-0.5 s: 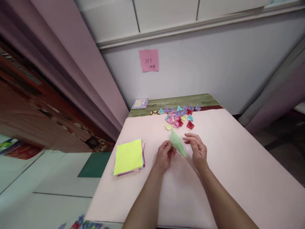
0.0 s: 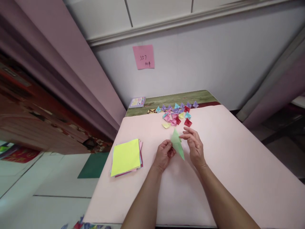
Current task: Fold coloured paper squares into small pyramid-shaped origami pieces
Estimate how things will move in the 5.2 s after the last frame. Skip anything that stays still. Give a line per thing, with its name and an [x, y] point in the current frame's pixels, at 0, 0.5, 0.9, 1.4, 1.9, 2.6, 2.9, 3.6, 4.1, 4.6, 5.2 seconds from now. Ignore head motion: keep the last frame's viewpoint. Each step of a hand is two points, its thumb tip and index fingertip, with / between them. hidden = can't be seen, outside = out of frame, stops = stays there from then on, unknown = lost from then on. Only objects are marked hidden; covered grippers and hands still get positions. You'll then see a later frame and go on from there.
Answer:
pale green origami paper: [177, 144] [178, 144] [176, 141] [174, 140] [174, 140] [174, 136] [173, 140] [175, 141] [177, 142] [170, 139] [172, 139]
left hand: [172, 142]/[174, 145] [173, 142]/[174, 145] [173, 142]/[174, 145] [168, 140]/[168, 138] [169, 140]/[170, 137] [173, 143]/[175, 145] [173, 143]/[174, 141] [177, 145]/[175, 146] [178, 146]/[175, 147] [169, 141]/[171, 141] [173, 143]/[173, 142]
right hand: [189, 139]/[181, 138] [189, 141]/[182, 137] [180, 146]/[178, 138] [172, 152]/[173, 143] [175, 150]/[172, 144] [176, 142]/[181, 129] [175, 143]/[176, 137] [177, 142]/[178, 137] [175, 145]/[177, 137] [176, 144]/[171, 142] [175, 144]/[175, 139]

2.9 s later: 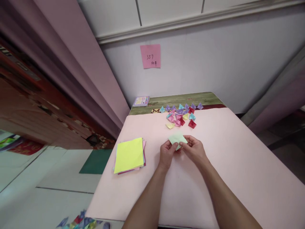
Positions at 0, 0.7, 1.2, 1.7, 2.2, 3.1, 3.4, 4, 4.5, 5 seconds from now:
pale green origami paper: [177, 140] [179, 141] [181, 142] [175, 139] [176, 139] [177, 143] [175, 142] [177, 149] [178, 150] [178, 142]
left hand: [178, 143]/[178, 141] [182, 146]/[179, 146] [182, 146]/[179, 148] [173, 141]/[175, 141] [177, 143]/[177, 142] [177, 144]/[174, 142] [178, 144]/[177, 144] [175, 142]/[172, 150] [175, 142]/[174, 150] [176, 142]/[176, 146]
right hand: [180, 143]/[180, 137] [182, 143]/[182, 137] [180, 145]/[182, 138] [181, 144]/[175, 142] [179, 145]/[179, 139] [179, 143]/[178, 142] [180, 143]/[179, 144] [177, 146]/[178, 147] [178, 146]/[180, 149] [183, 141]/[181, 141]

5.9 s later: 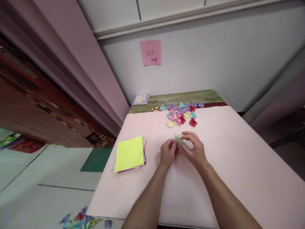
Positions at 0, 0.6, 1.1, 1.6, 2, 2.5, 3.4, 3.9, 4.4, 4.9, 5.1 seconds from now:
left hand: [178, 142]/[178, 146] [180, 144]/[180, 147] [177, 143]/[178, 146] [177, 142]/[177, 145] [178, 144]/[176, 139] [178, 146]/[175, 146] [177, 144]/[178, 147] [179, 143]/[174, 138] [179, 143]/[177, 144] stops
right hand: [182, 143]/[181, 139] [182, 142]/[183, 142] [181, 141]/[180, 142] [181, 142]/[181, 143] [181, 142]/[181, 145] [182, 142]/[183, 146] [183, 142]/[187, 147] [179, 143]/[180, 138] stops

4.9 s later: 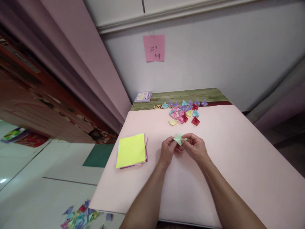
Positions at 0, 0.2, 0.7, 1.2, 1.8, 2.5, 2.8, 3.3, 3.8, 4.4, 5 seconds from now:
pale green origami paper: [178, 139] [179, 139] [179, 138] [179, 140] [180, 143] [178, 139] [176, 138] [181, 140] [181, 141] [182, 144] [182, 144]
left hand: [179, 140]/[180, 142] [180, 140]/[180, 142] [181, 143]/[177, 134] [182, 142]/[180, 139] [179, 140]/[180, 142] [182, 141]/[179, 145] [179, 140]/[178, 143] [181, 142]/[181, 144] [180, 141]/[182, 140] [180, 143]/[181, 145] [181, 142]/[177, 142]
right hand: [182, 141]/[182, 138] [182, 141]/[182, 138] [182, 141]/[181, 135] [182, 140]/[181, 141] [182, 140]/[181, 142] [184, 139]/[181, 136] [183, 141]/[179, 137] [182, 141]/[183, 142] [183, 139]/[183, 143] stops

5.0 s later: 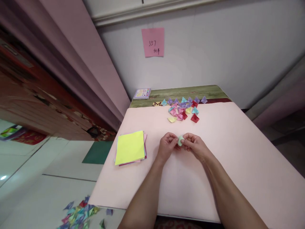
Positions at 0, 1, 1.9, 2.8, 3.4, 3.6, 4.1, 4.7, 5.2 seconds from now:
pale green origami paper: [181, 141] [179, 137] [177, 137] [177, 137] [178, 141] [179, 141] [177, 152] [181, 144] [181, 146]
left hand: [180, 139]/[176, 139] [182, 139]/[180, 142] [179, 139]/[179, 141] [180, 139]/[180, 139] [178, 138]/[177, 140] [178, 138]/[177, 141] [166, 133]/[167, 135] [171, 134]/[172, 133] [175, 136]/[176, 138]
right hand: [181, 140]/[184, 141] [181, 137]/[180, 136] [180, 141]/[178, 140] [180, 138]/[177, 136] [180, 139]/[178, 140] [180, 140]/[179, 143] [185, 137]/[184, 138] [183, 139]/[186, 147] [187, 135]/[186, 138]

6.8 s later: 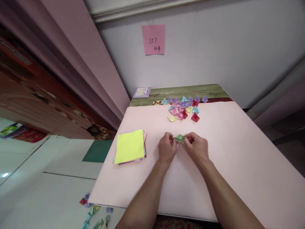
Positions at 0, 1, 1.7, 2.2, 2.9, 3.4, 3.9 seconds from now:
pale green origami paper: [180, 138] [177, 138] [186, 124] [191, 123] stops
bright yellow paper square: [130, 146] [130, 146] [130, 146] [130, 146] [129, 146] [129, 146] [179, 141]
left hand: [175, 140]/[174, 137] [171, 139]/[174, 139] [170, 134]/[171, 134] [173, 142]/[173, 137] [146, 150]/[140, 144] [137, 147]/[142, 145] [174, 156]/[178, 153]
right hand: [185, 138]/[185, 140] [182, 140]/[181, 136] [188, 134]/[189, 128] [189, 133]/[187, 134] [188, 134]/[186, 135] [186, 135]/[182, 135] [184, 138]/[183, 127]

